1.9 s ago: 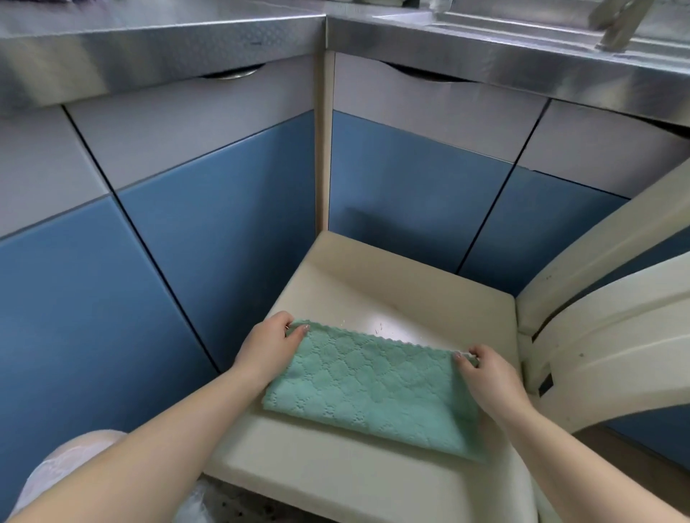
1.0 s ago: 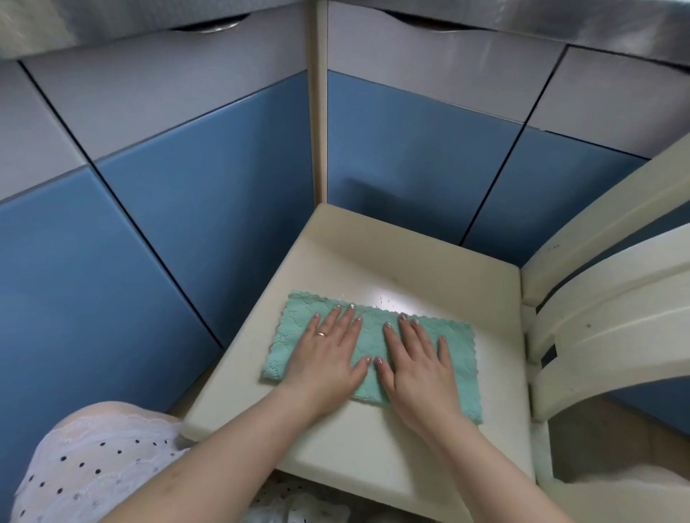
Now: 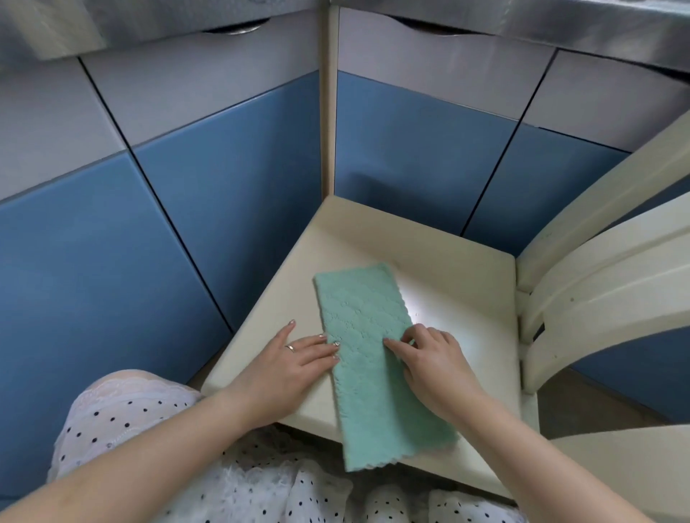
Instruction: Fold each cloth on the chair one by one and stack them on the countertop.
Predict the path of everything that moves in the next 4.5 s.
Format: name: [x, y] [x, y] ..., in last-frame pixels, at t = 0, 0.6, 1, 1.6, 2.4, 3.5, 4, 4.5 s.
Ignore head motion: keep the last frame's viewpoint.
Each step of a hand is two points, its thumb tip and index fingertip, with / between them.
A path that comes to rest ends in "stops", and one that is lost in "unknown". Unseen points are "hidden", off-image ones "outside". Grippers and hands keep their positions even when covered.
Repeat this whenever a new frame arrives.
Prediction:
mint green cloth: [372, 364] [361, 394] [367, 352] [372, 336] [373, 336] [365, 343] [211, 239] hidden
left hand: [308, 375]/[330, 362] [321, 434]/[354, 404] [337, 359]/[326, 312] [339, 320]/[341, 297] [368, 339]/[372, 307] [335, 333]/[337, 313] [157, 254]/[158, 210] unknown
right hand: [409, 373]/[389, 348] [414, 488]/[376, 417] [415, 363]/[407, 384] [415, 323]/[407, 345] [379, 337]/[385, 306] [395, 355]/[396, 331] [279, 241]/[257, 211] unknown

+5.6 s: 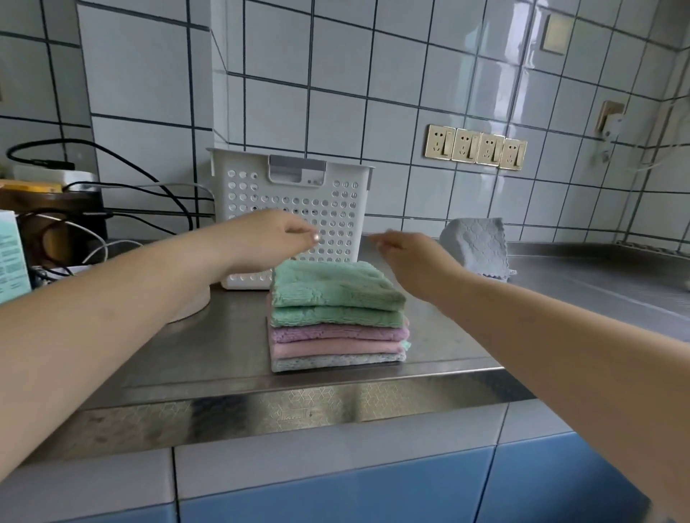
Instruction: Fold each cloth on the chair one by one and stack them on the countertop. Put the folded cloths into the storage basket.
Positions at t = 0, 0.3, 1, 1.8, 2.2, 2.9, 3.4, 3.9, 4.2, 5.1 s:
mint green cloth: [335, 286] [332, 298] [332, 288] [348, 252] [361, 117] [296, 82] [280, 163] [278, 205] [278, 216] [274, 215]
stack of folded pastel cloths: [339, 336] [339, 336] [339, 336] [365, 296] [383, 142] [297, 93] [280, 175] [281, 220] [281, 232] [280, 227]
left hand: [324, 231]/[326, 224] [326, 294]/[328, 272] [310, 283]/[281, 271] [310, 224]/[311, 253] [316, 101]/[316, 141] [273, 92]/[277, 99] [265, 162]/[269, 165] [263, 204]/[251, 209] [263, 216]/[250, 220] [271, 219]/[260, 213]
right hand: [385, 239]/[365, 230] [339, 292]/[329, 284] [361, 288]/[365, 277] [382, 248]/[380, 272] [397, 117]/[379, 155] [327, 99]/[318, 116] [298, 171]/[300, 190] [289, 216]/[290, 228] [286, 226]/[286, 237] [278, 223]/[285, 221]

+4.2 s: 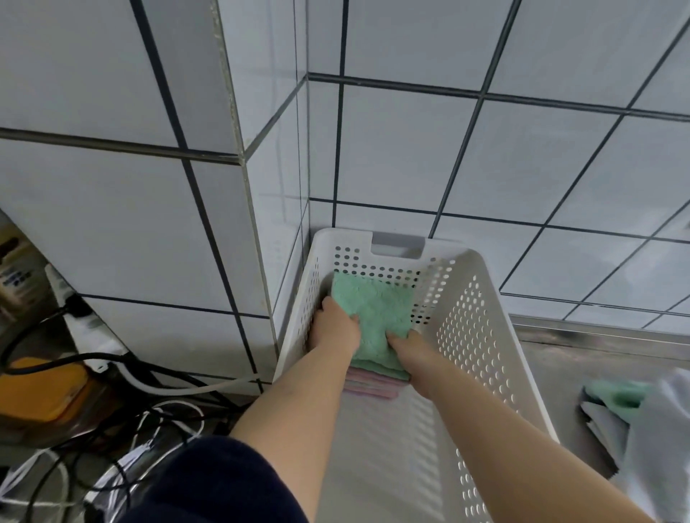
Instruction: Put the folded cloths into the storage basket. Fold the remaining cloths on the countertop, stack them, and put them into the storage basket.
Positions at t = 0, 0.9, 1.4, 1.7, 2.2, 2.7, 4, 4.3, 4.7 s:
mint green cloth: [374, 318] [369, 324] [360, 332] [360, 332] [360, 332] [360, 332] [360, 332] hidden hidden
stack of folded pastel cloths: [375, 376] [374, 383] [360, 389] [360, 389] [360, 389] [360, 389] hidden hidden hidden
purple and grey cloth: [662, 444] [662, 444] [662, 444] [662, 444] [662, 444] [662, 444] [678, 421] [683, 425] outside
left hand: [353, 313]/[335, 306] [363, 318]/[350, 290] [414, 296]/[403, 276] [569, 353]/[567, 330] outside outside outside/[664, 471] outside outside
right hand: [384, 331]/[382, 329] [373, 333]/[384, 307] [436, 301]/[447, 268] [649, 407]/[650, 351] outside outside outside outside outside

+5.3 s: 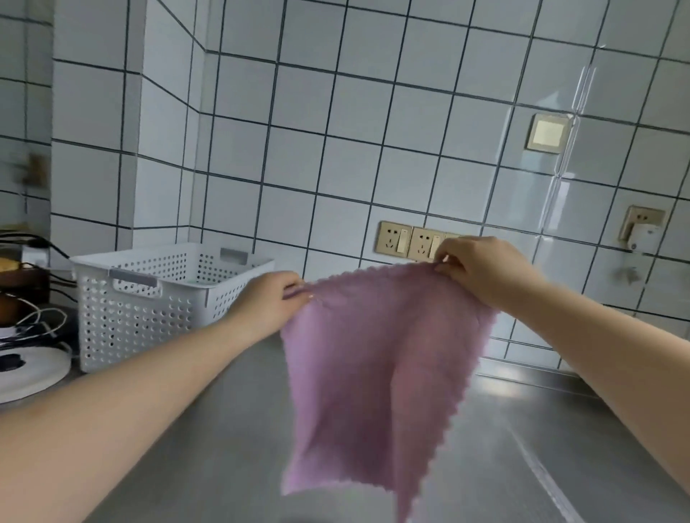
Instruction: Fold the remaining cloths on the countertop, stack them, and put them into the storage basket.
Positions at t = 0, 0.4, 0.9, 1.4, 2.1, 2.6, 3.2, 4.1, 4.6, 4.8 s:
purple and grey cloth: [379, 372] [273, 322] [225, 483] [224, 495] [230, 480] [225, 475] [228, 479] [228, 514] outside outside
left hand: [310, 294]/[305, 300] [200, 249]/[211, 246] [117, 494]/[114, 510] [113, 466]/[119, 441] [143, 442]/[141, 411] [211, 457]/[227, 440] [191, 475]/[187, 436] outside outside outside
right hand: [439, 259]/[434, 259] [372, 267]/[369, 262] [331, 499]/[333, 507] [307, 448]/[306, 448] [307, 433]/[307, 429] [221, 457]/[220, 442] [255, 477]/[283, 439] [276, 478]/[249, 480] outside/[243, 517] outside

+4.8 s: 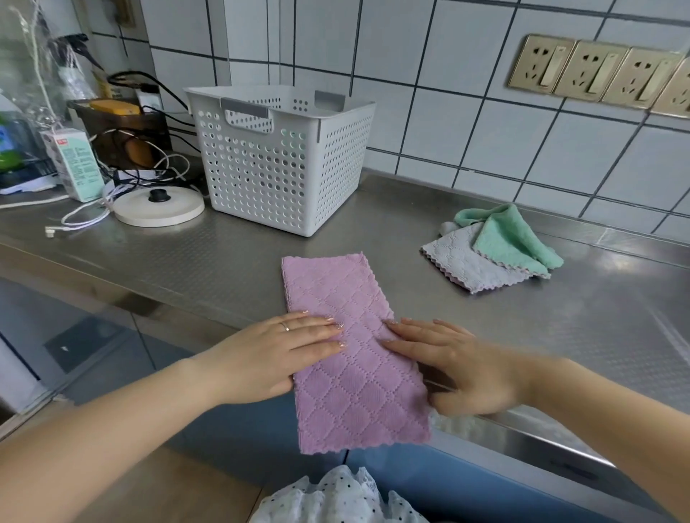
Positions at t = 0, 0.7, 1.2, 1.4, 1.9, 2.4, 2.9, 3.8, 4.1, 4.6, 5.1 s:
purple and grey cloth: [350, 347] [379, 321] [376, 313] [377, 314] [376, 316] [377, 312] [374, 314] [370, 309] [323, 282] [243, 261] [243, 259]
left hand: [291, 368]/[337, 339] [342, 308]/[355, 331] [339, 301]/[350, 282] [339, 303]/[351, 292] [346, 270]/[344, 271] [337, 265]/[337, 269] [368, 294]/[368, 271] [336, 295]/[336, 270] [286, 262]/[294, 236] [220, 249]/[211, 238] [259, 232]/[265, 221]
right hand: [427, 401]/[378, 338] [415, 320]/[423, 337] [407, 294]/[413, 305] [406, 291]/[412, 297] [413, 289]/[423, 288] [409, 277]/[423, 286] [376, 293]/[370, 279] [402, 318]/[402, 303] [356, 299]/[357, 281] [263, 267]/[273, 268] [298, 261]/[303, 245]

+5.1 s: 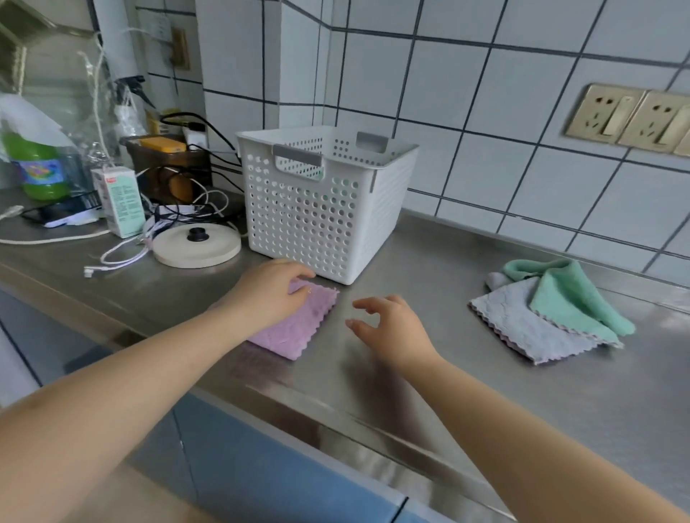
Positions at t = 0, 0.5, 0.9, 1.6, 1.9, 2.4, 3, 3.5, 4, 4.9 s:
pink and green cloth: [574, 299] [574, 299] [582, 296] [640, 255] [657, 243] [604, 183] [530, 435] [511, 441] [491, 415] [498, 419]
left hand: [308, 283]/[313, 270] [498, 322]/[500, 320] [550, 319]/[545, 299] [598, 210]/[600, 179] [607, 121]/[594, 129] [539, 74]/[541, 73] [427, 405]/[424, 407] [409, 367]/[421, 351] [406, 347]/[407, 320] [466, 397]/[444, 348]
right hand: [349, 319]/[353, 299] [581, 347]/[569, 332] [580, 330]/[579, 323] outside outside outside [659, 497]/[662, 507] [622, 439]/[645, 463] [592, 403]/[606, 414] [531, 432]/[511, 375]

